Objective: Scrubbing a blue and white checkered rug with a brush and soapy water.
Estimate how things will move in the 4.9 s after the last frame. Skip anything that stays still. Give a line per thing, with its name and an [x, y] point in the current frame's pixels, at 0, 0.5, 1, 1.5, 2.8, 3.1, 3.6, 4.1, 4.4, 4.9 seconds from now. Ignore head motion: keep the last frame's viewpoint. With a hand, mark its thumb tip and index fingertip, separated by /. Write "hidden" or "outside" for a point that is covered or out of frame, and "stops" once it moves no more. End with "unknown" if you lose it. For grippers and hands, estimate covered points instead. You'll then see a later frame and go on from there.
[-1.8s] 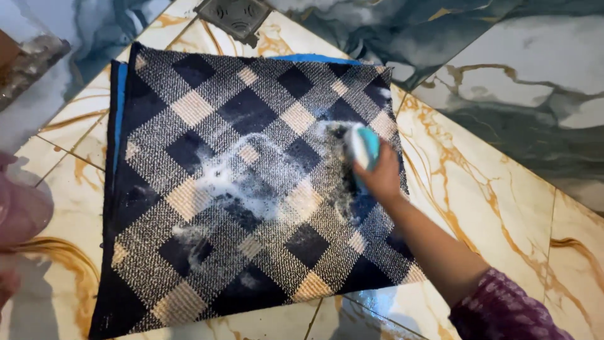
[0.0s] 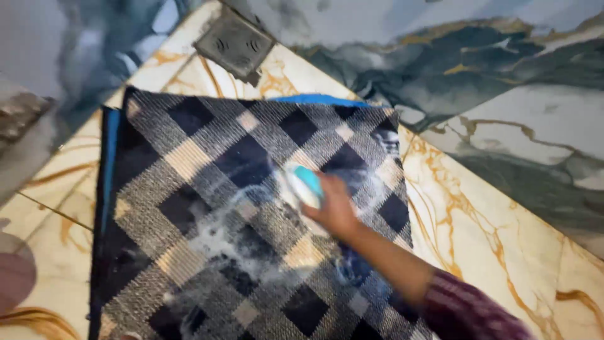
white and teal scrub brush: [304, 186] [295, 184] [278, 223] [229, 259] [195, 284] [240, 149] [219, 159] [196, 163] [283, 112] [239, 115]
right hand: [308, 205]/[311, 167] [302, 204]/[313, 171] [285, 241]/[297, 206] [244, 282]/[248, 239] [220, 265]/[220, 230] [229, 182]/[241, 156] [227, 190]/[231, 163] [214, 193]/[218, 158] [265, 137]/[282, 112] [229, 144]/[252, 119]

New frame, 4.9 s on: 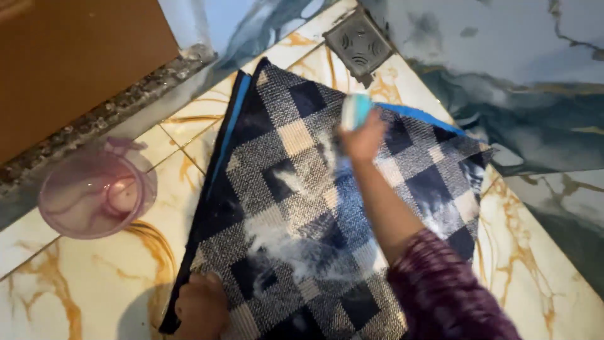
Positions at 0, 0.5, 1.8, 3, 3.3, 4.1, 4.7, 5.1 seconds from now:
white and teal scrub brush: [356, 113] [300, 156] [299, 209] [316, 157] [256, 201] [222, 236] [315, 163] [327, 197]
left hand: [220, 308]/[209, 293] [217, 305]/[208, 297] [216, 294]/[207, 285] [217, 297]/[206, 278] [216, 300]/[206, 280] [213, 312]/[201, 285] [214, 308]/[204, 285] [210, 312]/[202, 287]
right hand: [338, 137]/[366, 120] [301, 175]/[319, 147] [297, 235]/[312, 212] [304, 183]/[325, 152] [271, 207]/[269, 183] [242, 238]/[235, 211] [307, 194]/[316, 164] [324, 218]/[336, 191]

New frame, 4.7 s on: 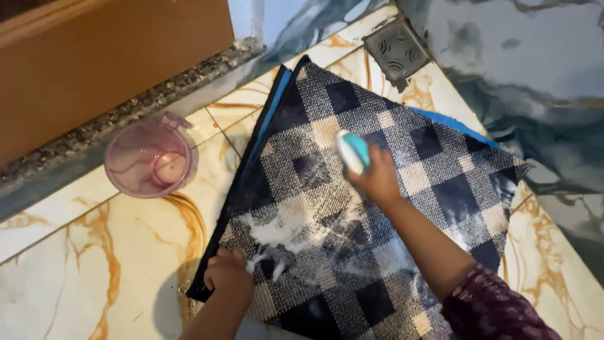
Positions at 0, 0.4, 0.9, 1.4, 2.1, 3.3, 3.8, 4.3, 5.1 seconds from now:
white and teal scrub brush: [353, 153] [361, 188] [369, 207] [400, 212] [377, 264] [442, 206] [453, 271] [482, 265] [467, 203]
left hand: [241, 279]/[234, 257] [238, 282]/[232, 259] [236, 300]/[229, 261] [251, 286]/[241, 273] [371, 273]/[382, 264] [438, 235]/[450, 212] [459, 273]/[462, 269] [497, 256]/[501, 252] [463, 193]/[469, 174]
right hand: [342, 183]/[354, 154] [356, 208]/[371, 183] [363, 233]/[378, 208] [459, 250]/[478, 241] [467, 304]/[493, 296] [468, 309]/[496, 301] stops

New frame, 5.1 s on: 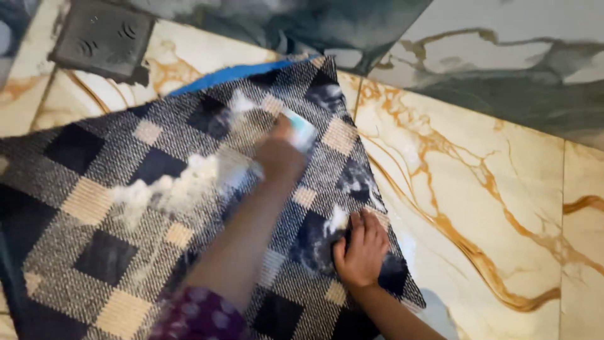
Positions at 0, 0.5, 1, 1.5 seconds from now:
white and teal scrub brush: [288, 134] [272, 158] [223, 168] [153, 151]
left hand: [280, 126]/[270, 106] [241, 142]/[232, 116] [216, 168]/[196, 140] [177, 164]/[149, 143]

